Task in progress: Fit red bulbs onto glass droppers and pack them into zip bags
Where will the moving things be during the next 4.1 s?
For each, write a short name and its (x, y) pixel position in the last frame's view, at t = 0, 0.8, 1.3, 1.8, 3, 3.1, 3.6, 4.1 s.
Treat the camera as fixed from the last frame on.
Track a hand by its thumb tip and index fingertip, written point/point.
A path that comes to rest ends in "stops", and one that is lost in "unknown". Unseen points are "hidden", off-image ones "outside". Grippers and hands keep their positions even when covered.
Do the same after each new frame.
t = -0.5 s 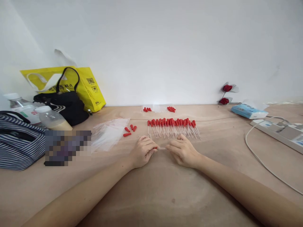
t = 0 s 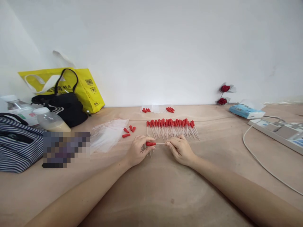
glass dropper with red bulb: (155, 144) (156, 147) (144, 129) (149, 125) stops
red rubber bulb: (134, 129) (134, 129) hidden hidden (134, 128) (134, 128) (148, 135) (153, 139)
clear glass dropper tube: (153, 150) (153, 150) (153, 150) (153, 150) (152, 144) (152, 143) (164, 141) (165, 141)
left hand: (156, 147)/(155, 142) (159, 148)/(158, 150) (148, 127)/(147, 127) (152, 123)/(148, 116) (138, 128)/(135, 130) (138, 127)/(136, 129) (150, 135)/(146, 134) (155, 142)/(156, 140)
right hand: (168, 144)/(166, 148) (165, 147)/(164, 150) (164, 148)/(160, 142) (166, 150)/(161, 146) (152, 142)/(154, 144) (153, 143)/(155, 144) (170, 143)/(169, 145) (170, 145)/(166, 143)

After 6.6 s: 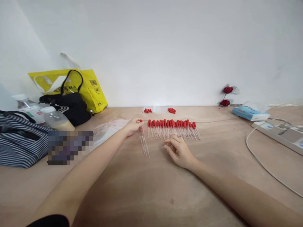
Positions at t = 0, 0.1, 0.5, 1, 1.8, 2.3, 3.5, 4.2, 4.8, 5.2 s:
red rubber bulb: (141, 121) (143, 120) (148, 122) stops
red rubber bulb: hidden hidden hidden hidden (142, 124) (135, 133) (151, 145) (151, 146) (155, 154) (154, 150)
clear glass dropper tube: (147, 148) (147, 148) (147, 148) (147, 148) (158, 140) (143, 143) (164, 146) (163, 148) (164, 153) (163, 150)
left hand: (147, 122)/(144, 121) (149, 121)/(146, 120) (147, 122)/(144, 120) (134, 127)/(131, 127) (143, 127)/(144, 125) (138, 133)/(134, 132) (156, 149)/(149, 146) (156, 148)/(158, 146) (159, 155)/(160, 157) (159, 152)/(160, 151)
right hand: (166, 147)/(164, 145) (167, 148)/(164, 145) (168, 148)/(165, 147) (145, 148)/(151, 149) (164, 144)/(167, 143) (147, 145)/(150, 144) (174, 149)/(168, 147) (170, 154)/(164, 150) (175, 153)/(167, 154) (171, 152)/(166, 152)

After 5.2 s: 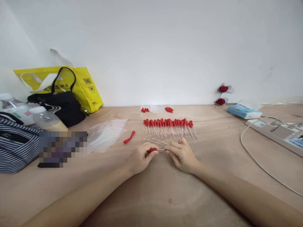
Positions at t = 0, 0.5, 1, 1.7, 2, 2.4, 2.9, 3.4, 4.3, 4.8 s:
red rubber bulb: (152, 150) (138, 118) (144, 120) stops
red rubber bulb: (133, 134) (133, 134) (133, 134) (133, 132) (133, 129) (135, 132) (148, 152) (152, 148) (154, 154) (154, 156)
clear glass dropper tube: (161, 150) (140, 130) (144, 130) stops
clear glass dropper tube: (155, 142) (155, 142) (155, 142) (155, 142) (152, 140) (150, 143) (168, 146) (162, 148) (161, 154) (162, 156)
left hand: (157, 151)/(158, 150) (142, 122)/(137, 118) (146, 119)/(144, 119) (136, 134)/(133, 132) (136, 130)/(135, 129) (138, 135)/(135, 130) (151, 154)/(153, 151) (154, 150)/(154, 150) (158, 155)/(158, 155) (159, 156)/(158, 157)
right hand: (168, 151)/(164, 152) (167, 155)/(162, 149) (170, 154)/(165, 149) (159, 144)/(160, 143) (152, 143)/(154, 141) (154, 143)/(155, 143) (174, 146)/(172, 145) (169, 151)/(163, 150) (169, 154)/(163, 156) (165, 155)/(163, 157)

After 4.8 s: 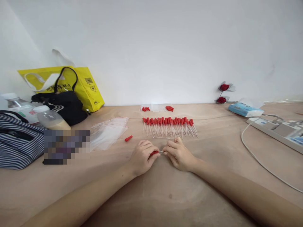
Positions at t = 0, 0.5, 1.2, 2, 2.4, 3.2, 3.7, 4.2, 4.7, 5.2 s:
red rubber bulb: (154, 153) (152, 145) (147, 133) (141, 120) stops
red rubber bulb: (128, 138) (128, 138) (128, 138) (128, 137) (148, 140) (151, 141) (154, 147) (154, 149) (139, 120) (142, 116)
clear glass dropper tube: (162, 153) (161, 146) (151, 137) (142, 128) (142, 128) (142, 128) (142, 128) (142, 128) hidden hidden
clear glass dropper tube: (162, 138) (162, 138) (162, 138) (161, 138) (160, 139) (161, 142) (161, 147) (162, 148) (148, 129) (142, 128)
left hand: (159, 154)/(159, 155) (159, 148)/(157, 146) unknown
right hand: (166, 152)/(163, 155) (165, 149)/(161, 149) (167, 151)/(162, 145) (164, 140)/(166, 138) (163, 139)/(165, 140) (167, 146)/(163, 145) (168, 148)/(164, 149) (166, 147)/(163, 150) (164, 149)/(160, 145) (165, 149)/(162, 149)

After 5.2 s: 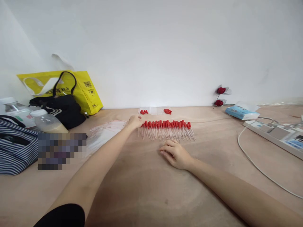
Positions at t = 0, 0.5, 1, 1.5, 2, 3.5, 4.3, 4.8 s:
clear zip bag: hidden (106, 135) (105, 137) (103, 140) (155, 152) (164, 156) (162, 154) (160, 152)
left hand: (145, 123)/(143, 122) (112, 141)/(108, 138) (107, 143)/(107, 144) (104, 143)/(102, 144) (149, 161)/(144, 156) (157, 154)/(158, 158) (152, 165)/(161, 168) (137, 127)/(135, 126)
right hand: (163, 153)/(159, 153) (163, 154)/(160, 153) (164, 154)/(160, 154) (164, 155)/(160, 154) (164, 148)/(161, 146) (157, 169)/(156, 146) (160, 170)/(158, 141) (160, 162)/(159, 144)

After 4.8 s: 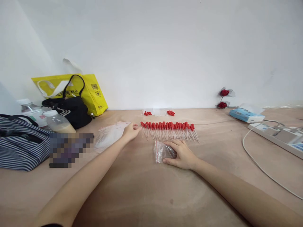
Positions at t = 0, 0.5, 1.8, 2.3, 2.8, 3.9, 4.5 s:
red rubber bulb: (144, 125) (144, 125) (144, 125) (144, 125) (144, 125) (139, 124) (131, 140)
red rubber bulb: (142, 124) (140, 123) (158, 151) (162, 157) (160, 155) (158, 148) (158, 148)
clear glass dropper tube: hidden hidden (143, 134) (143, 134) (143, 134) (142, 134) (142, 147)
clear glass dropper tube: (143, 133) (143, 133) (167, 153) (173, 156) (171, 155) (169, 149) (169, 149)
left hand: (141, 128)/(139, 127) (142, 118)/(140, 119) (156, 154)/(156, 152) (157, 154)/(159, 155) (159, 155)/(158, 157) (143, 117)/(143, 117) (133, 137)/(131, 137)
right hand: (165, 162)/(163, 144) (164, 162)/(163, 145) (162, 163)/(162, 149) (177, 168)/(170, 142) (176, 169)/(169, 145) (168, 160)/(165, 148) (168, 160)/(165, 149)

